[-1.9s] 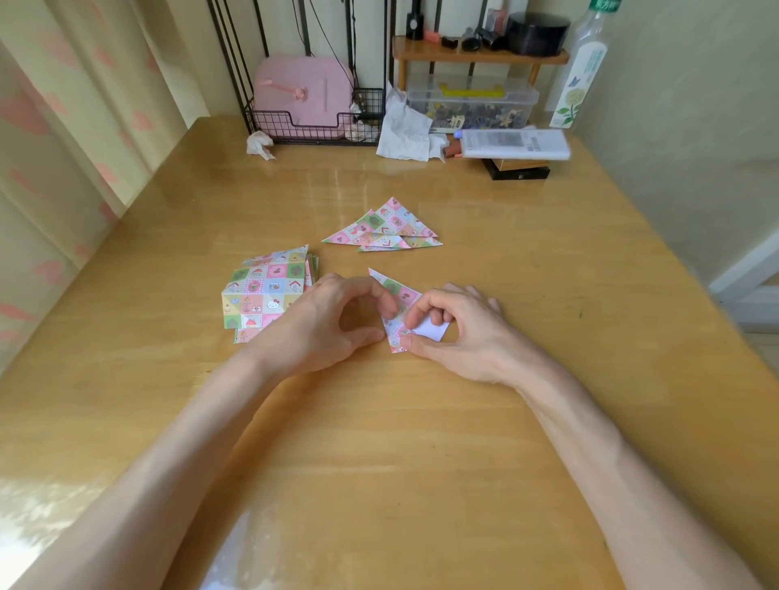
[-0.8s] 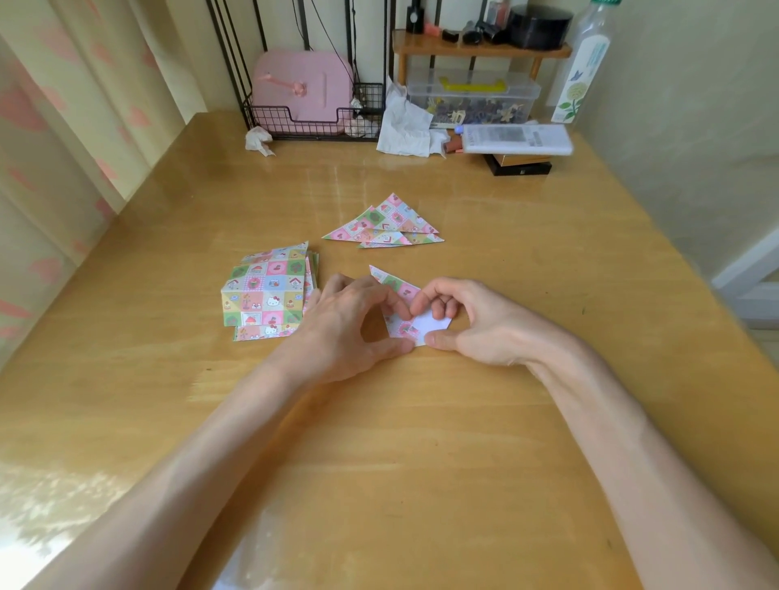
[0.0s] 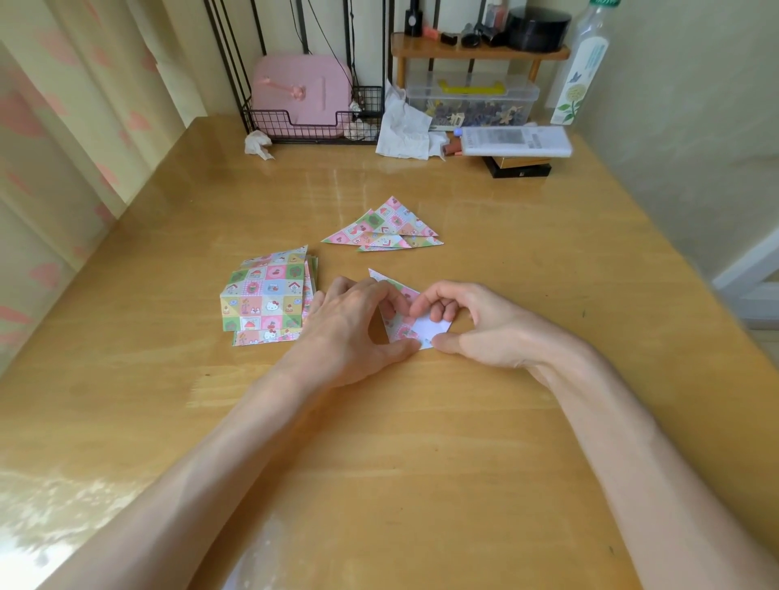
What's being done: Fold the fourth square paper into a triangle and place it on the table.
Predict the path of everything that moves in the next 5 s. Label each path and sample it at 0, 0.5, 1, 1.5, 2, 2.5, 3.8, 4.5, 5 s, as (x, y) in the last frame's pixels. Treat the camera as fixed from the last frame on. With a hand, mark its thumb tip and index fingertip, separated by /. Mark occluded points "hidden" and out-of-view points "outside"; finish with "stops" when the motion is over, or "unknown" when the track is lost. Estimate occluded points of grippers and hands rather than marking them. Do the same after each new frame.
pink patterned origami paper: (408, 316) (409, 317) (409, 317) (431, 302) (402, 314) (400, 312) (403, 303) stops
left hand: (418, 337)/(405, 305) (411, 337)/(401, 302) (407, 342)/(401, 302) (411, 332)/(400, 291) (414, 329)/(395, 270) (387, 294)/(394, 252) (400, 351)/(396, 338) (399, 316)/(370, 333) (401, 320)/(369, 333)
right hand: (431, 343)/(410, 318) (410, 344)/(406, 319) (406, 344)/(406, 320) (464, 321)/(432, 280) (443, 345)/(418, 308) (434, 343)/(428, 337) (434, 337)/(433, 336) (425, 311)/(428, 301) (431, 306)/(417, 310)

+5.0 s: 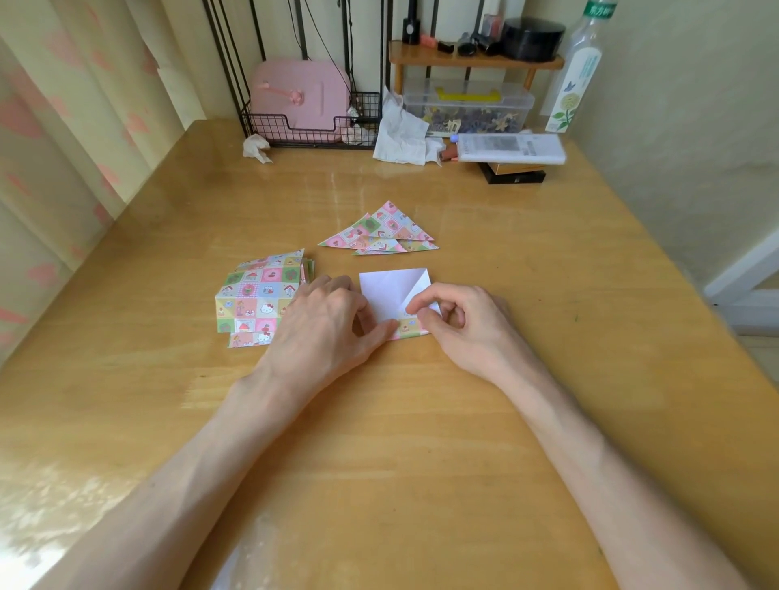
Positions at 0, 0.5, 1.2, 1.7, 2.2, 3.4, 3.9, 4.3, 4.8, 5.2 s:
left hand: (396, 323)/(364, 336) (395, 327)/(394, 318) (399, 329)/(399, 314) (392, 333)/(396, 314) (386, 337)/(397, 311) (342, 314)/(395, 308) (368, 314)/(397, 310) (395, 329)/(392, 311) stops
right hand: (426, 310)/(412, 313) (425, 307)/(405, 313) (391, 321)/(410, 310) (383, 324)/(412, 311) (375, 326)/(409, 310) (366, 331)/(408, 314) (387, 316)/(408, 310) (400, 310)/(420, 276) (405, 318)/(435, 286) (416, 315)/(440, 282)

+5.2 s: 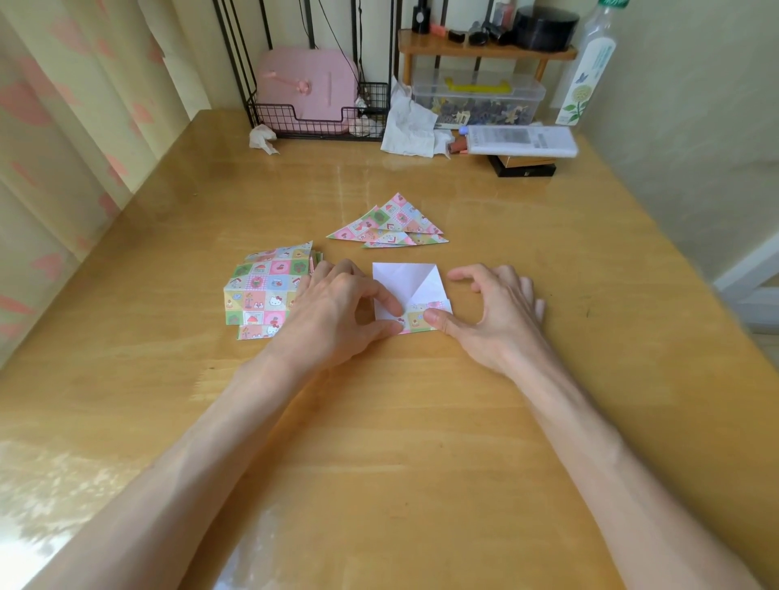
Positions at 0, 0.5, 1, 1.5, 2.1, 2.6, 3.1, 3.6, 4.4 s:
pink patterned origami paper: (410, 298) (409, 298) (410, 296) (410, 297) (410, 298) (411, 297) (413, 298) (434, 303) (427, 310)
left hand: (404, 322)/(401, 303) (406, 320)/(400, 305) (440, 315)/(394, 316) (420, 321)/(388, 312) (405, 319)/(386, 315) (389, 318)/(396, 319) (387, 324)/(392, 320) (407, 304)/(408, 293) (372, 319)/(406, 311)
right hand: (426, 309)/(450, 276) (428, 308)/(447, 279) (427, 310)/(447, 280) (434, 311)/(449, 281) (415, 317)/(444, 280) (394, 327)/(440, 267) (421, 288)/(440, 245) (450, 280)/(450, 282) (452, 332)/(437, 269)

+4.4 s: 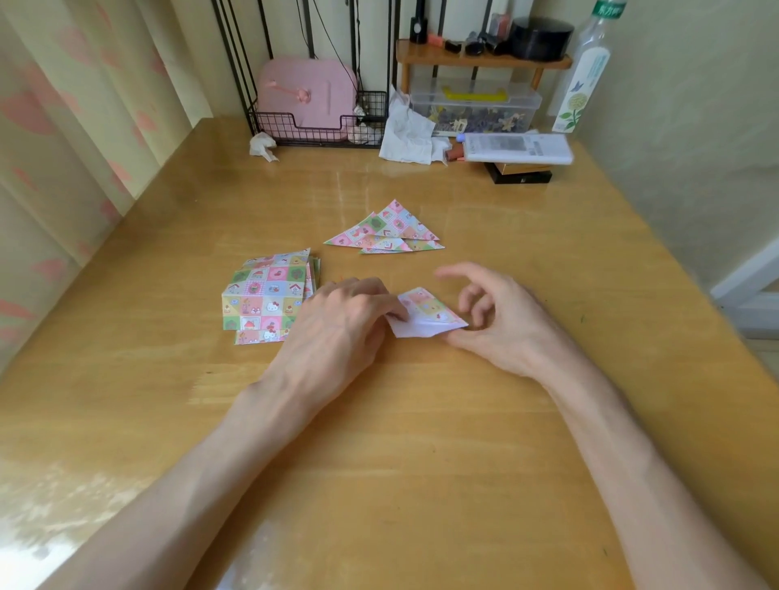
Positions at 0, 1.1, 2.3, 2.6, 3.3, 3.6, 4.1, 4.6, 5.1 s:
left hand: (367, 324)/(401, 317) (404, 315)/(405, 291) (408, 310)/(412, 299) (414, 311)/(408, 299) (416, 311)/(409, 301) (405, 319)/(395, 313) (389, 323)/(379, 312) (370, 320)/(374, 316) (386, 318)/(377, 313)
right hand: (446, 338)/(431, 274) (435, 320)/(425, 317) (436, 323)/(428, 322) (419, 320)/(431, 322) (410, 322)/(435, 323) (408, 323)/(434, 320) (398, 326)/(433, 319) (387, 324)/(422, 317) (401, 324)/(426, 317)

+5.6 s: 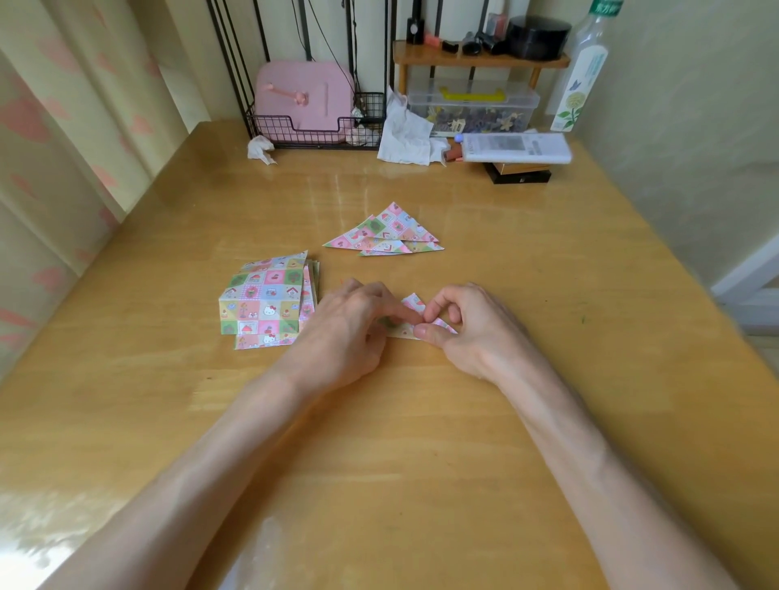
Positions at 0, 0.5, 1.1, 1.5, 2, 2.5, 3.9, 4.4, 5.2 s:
pink patterned origami paper: (413, 320) (417, 321) (421, 323) (416, 321) (409, 313) (400, 296) (389, 290) (392, 292) (421, 281)
left hand: (376, 325)/(423, 317) (418, 322)/(420, 319) (417, 321)/(425, 314) (415, 323)/(411, 305) (410, 319)/(398, 277) (405, 286)/(407, 288) (413, 308)/(401, 320) (414, 308)/(407, 319) (401, 301)/(402, 308)
right hand: (415, 325)/(428, 320) (425, 325)/(445, 309) (435, 330)/(453, 309) (433, 330)/(442, 306) (429, 322)/(428, 308) (422, 298)/(429, 293) (428, 305)/(431, 324) (426, 298)/(424, 312) (434, 299)/(437, 298)

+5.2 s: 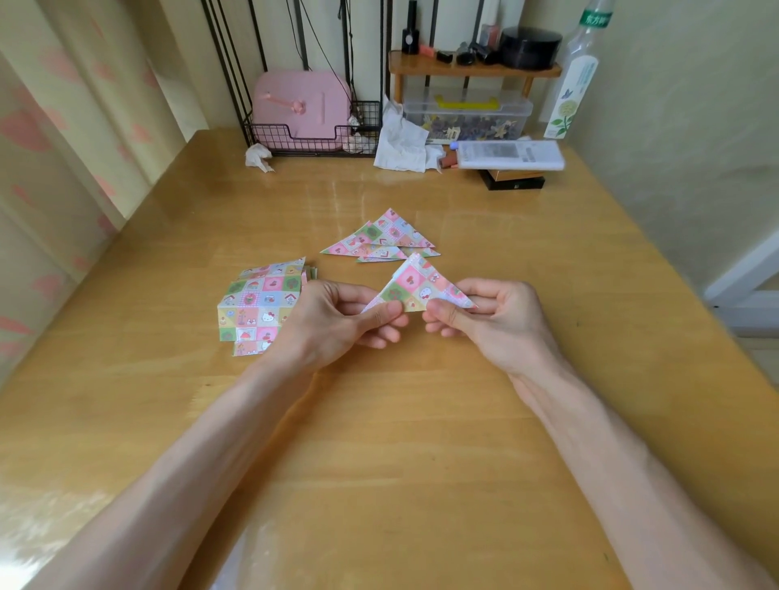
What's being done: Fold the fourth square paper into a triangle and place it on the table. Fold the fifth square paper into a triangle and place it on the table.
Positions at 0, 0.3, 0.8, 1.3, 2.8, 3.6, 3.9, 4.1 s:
pink patterned origami paper: (417, 287) (420, 286) (402, 317) (388, 315) (323, 232) stops
pink patterned origami paper: (262, 299) (262, 299) (262, 299) (262, 299) (262, 299) (262, 301) (259, 297) (285, 275)
left hand: (398, 306)/(400, 314) (394, 302)/(395, 317) (399, 294)/(396, 305) (387, 283)/(382, 295) (243, 235)/(252, 225) (240, 257)/(258, 244) (228, 246)/(247, 230) (210, 219)/(228, 214)
right hand: (431, 304)/(433, 303) (429, 308)/(430, 297) (406, 326)/(410, 321) (417, 305)/(418, 311) (311, 274)/(322, 265) (267, 285)/(289, 258) (272, 274)/(284, 257) (311, 256)/(321, 248)

